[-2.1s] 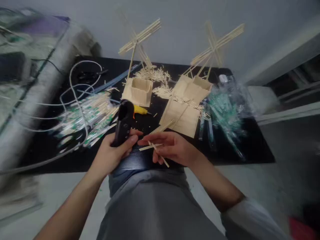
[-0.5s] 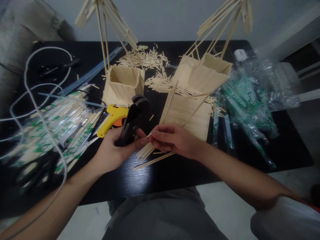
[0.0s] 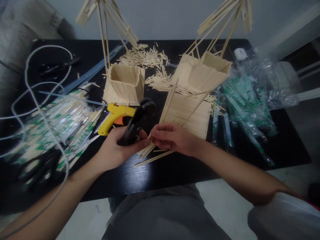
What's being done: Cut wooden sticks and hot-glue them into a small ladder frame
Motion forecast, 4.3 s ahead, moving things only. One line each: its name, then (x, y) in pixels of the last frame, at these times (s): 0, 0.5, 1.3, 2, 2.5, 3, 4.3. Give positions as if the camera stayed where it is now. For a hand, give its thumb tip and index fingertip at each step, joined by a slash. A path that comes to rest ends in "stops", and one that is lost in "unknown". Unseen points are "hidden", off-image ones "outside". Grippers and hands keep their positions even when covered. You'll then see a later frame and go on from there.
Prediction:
black cutting pliers: (137, 122) (139, 123) (135, 120) (134, 118) (135, 119) (136, 119) (126, 109)
left hand: (151, 142)/(144, 143) (151, 142)/(145, 144) (150, 141)/(143, 143) (149, 139)/(144, 141) (149, 138)/(144, 141) (149, 137)/(145, 141) (141, 129)/(138, 132)
right hand: (150, 132)/(152, 141) (153, 136)/(155, 142) (153, 135)/(155, 140) (153, 137)/(152, 138) (153, 137)/(150, 138) (152, 136)/(151, 137) (154, 137)/(147, 134)

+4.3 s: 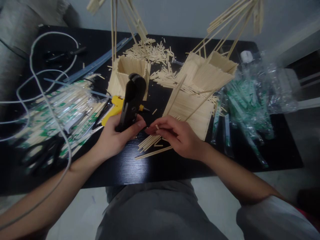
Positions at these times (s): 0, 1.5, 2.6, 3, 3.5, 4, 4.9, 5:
black cutting pliers: (131, 102) (144, 119) (105, 100) (99, 100) (17, 69) (100, 99) (38, 15) (63, 26)
yellow hot glue gun: (115, 109) (115, 109) (115, 109) (118, 104) (62, 76) (100, 81) (108, 28) (118, 45)
short wooden stick piece: (157, 127) (163, 121) (176, 132) (187, 145) (187, 142) (184, 141) stops
left hand: (145, 122)/(141, 126) (136, 126)/(138, 114) (112, 113)/(100, 114) (110, 116)/(100, 112) (54, 91)/(29, 81) (86, 106)/(88, 95) (74, 39)/(65, 43) (89, 47)/(82, 51)
right hand: (157, 131)/(151, 127) (159, 129)/(159, 125) (184, 143)/(174, 139) (191, 150)/(192, 147) (190, 147)/(188, 143) (187, 146)/(184, 144) (187, 147)/(182, 145) (186, 147)/(181, 145)

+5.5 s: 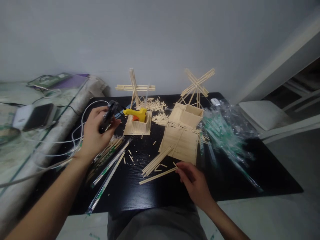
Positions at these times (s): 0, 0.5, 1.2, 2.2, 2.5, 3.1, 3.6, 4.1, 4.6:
black cutting pliers: (109, 117) (130, 161) (127, 162) (135, 160) (135, 160) (135, 164) (143, 171) (139, 168) (125, 140)
thin wooden stick: hidden hidden hidden (151, 181) (151, 182) (149, 190) (158, 203) (160, 178) (135, 153)
left hand: (119, 121)/(114, 121) (139, 172)/(134, 174) (137, 171)/(135, 175) (148, 171)/(147, 175) (150, 172)/(147, 175) (151, 178)/(146, 180) (158, 188)/(148, 198) (151, 178)/(146, 190) (134, 153)/(129, 153)
right hand: (177, 168)/(175, 167) (172, 168)/(171, 162) (167, 165)/(160, 165) (147, 183)/(155, 174) (146, 185)/(155, 173) (149, 183)/(149, 179) (156, 198)/(147, 191) (155, 181)/(151, 178) (137, 154)/(137, 154)

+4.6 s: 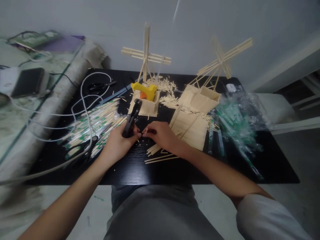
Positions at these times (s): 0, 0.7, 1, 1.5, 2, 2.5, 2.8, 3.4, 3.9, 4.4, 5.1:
black cutting pliers: (132, 119) (138, 115) (136, 114) (139, 117) (142, 118) (129, 98) (134, 114) (140, 131) (144, 122) (138, 111) (136, 110)
thin wooden stick: (142, 133) (146, 131) (146, 128) (145, 131) (145, 131) (152, 124) (156, 128) (157, 132) (153, 136) (148, 128) (150, 122)
left hand: (141, 134)/(135, 132) (144, 132)/(140, 130) (145, 131)/(139, 129) (144, 133)/(140, 129) (145, 133)/(141, 130) (147, 124)/(139, 120) (151, 140)/(146, 129) (150, 144)/(147, 136) (152, 142)/(147, 137) (149, 134)/(143, 129) (151, 130)/(145, 126)
right hand: (143, 134)/(143, 135) (146, 133)/(144, 133) (144, 133)/(142, 126) (145, 134)/(143, 124) (146, 135)/(142, 123) (145, 134)/(146, 124) (150, 137)/(148, 129) (150, 143)/(152, 130) (147, 149)/(152, 131) (143, 143)/(148, 134) (148, 132)/(146, 138)

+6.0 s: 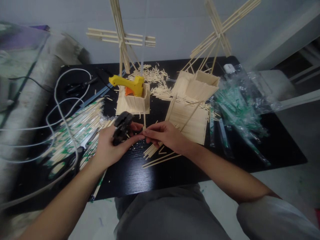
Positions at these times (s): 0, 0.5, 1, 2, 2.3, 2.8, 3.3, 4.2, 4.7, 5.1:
black cutting pliers: (122, 128) (124, 132) (124, 119) (132, 126) (133, 127) (134, 126) (127, 120) (132, 130) (114, 111) (119, 111)
thin wooden stick: (145, 121) (144, 122) (147, 117) (144, 118) (144, 119) (145, 118) (143, 117) (149, 124) (141, 128) (137, 136)
left hand: (142, 137)/(136, 130) (140, 138)/(135, 127) (121, 128)/(122, 118) (122, 134)/(123, 131) (123, 134)/(123, 132) (123, 132)/(122, 131) (130, 124)/(121, 122) (135, 128)/(119, 138) (132, 123)/(132, 125) (136, 128)/(135, 129)
right hand: (140, 131)/(142, 140) (140, 132)/(143, 138) (147, 125)/(146, 132) (147, 127)/(153, 136) (146, 127)/(152, 137) (146, 126)/(151, 135) (146, 133)/(149, 134) (145, 133)/(142, 120) (139, 144)/(137, 130) (138, 148)/(136, 138)

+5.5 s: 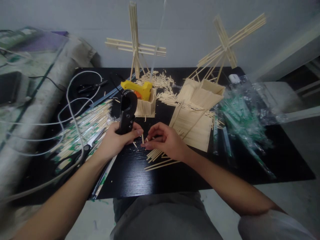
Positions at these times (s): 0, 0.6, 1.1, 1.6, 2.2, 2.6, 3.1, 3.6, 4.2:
black cutting pliers: (127, 113) (128, 115) (130, 118) (142, 142) (141, 140) (135, 123) (142, 126) (142, 126) (141, 129)
thin wooden stick: (142, 139) (147, 138) (148, 137) (149, 132) (155, 127) (159, 124) (158, 121) (160, 124) (157, 124)
left hand: (142, 131)/(140, 132) (146, 132)/(144, 133) (147, 131)/(144, 133) (140, 144)/(145, 129) (143, 145)/(144, 127) (127, 127)/(125, 121) (133, 132)/(131, 125) (131, 133)/(129, 129) (129, 136)/(127, 134)
right hand: (143, 147)/(150, 135) (145, 142)/(149, 135) (147, 140)/(151, 134) (148, 141)/(152, 131) (146, 141)/(153, 129) (158, 127)/(166, 123) (162, 126)/(167, 125) (162, 126)/(168, 129) (161, 128)/(167, 128)

